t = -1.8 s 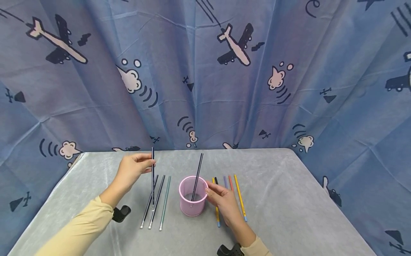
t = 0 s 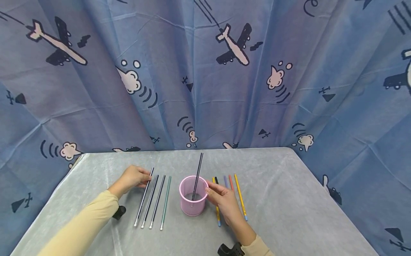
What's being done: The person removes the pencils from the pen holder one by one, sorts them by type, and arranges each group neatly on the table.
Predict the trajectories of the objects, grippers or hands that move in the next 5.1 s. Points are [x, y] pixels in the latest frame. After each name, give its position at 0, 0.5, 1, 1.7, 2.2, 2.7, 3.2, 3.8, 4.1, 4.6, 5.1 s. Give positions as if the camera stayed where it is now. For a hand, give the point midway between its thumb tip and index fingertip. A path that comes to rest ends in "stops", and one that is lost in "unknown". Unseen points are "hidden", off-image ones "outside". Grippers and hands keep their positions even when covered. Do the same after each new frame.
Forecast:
dark blue pencil with white eraser: [145, 197] [146, 197] [144, 199] [144, 198] [150, 189] stops
left hand: [159, 177] [160, 179] [158, 182] [158, 183] [157, 184] [168, 169] [186, 164] [198, 165] [202, 165] [205, 166] [206, 165]

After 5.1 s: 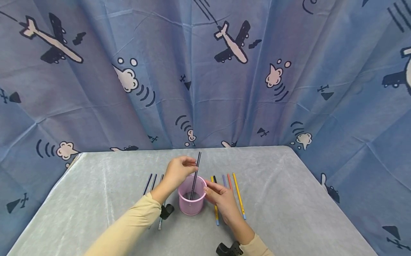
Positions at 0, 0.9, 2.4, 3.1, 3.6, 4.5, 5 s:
dark striped pencil with white eraser: [195, 177] [195, 178] [182, 163] [168, 161] [161, 169] [154, 182] [144, 186]
left hand: [205, 164] [206, 164] [189, 148] [174, 145] [170, 152] [168, 163] [160, 167]

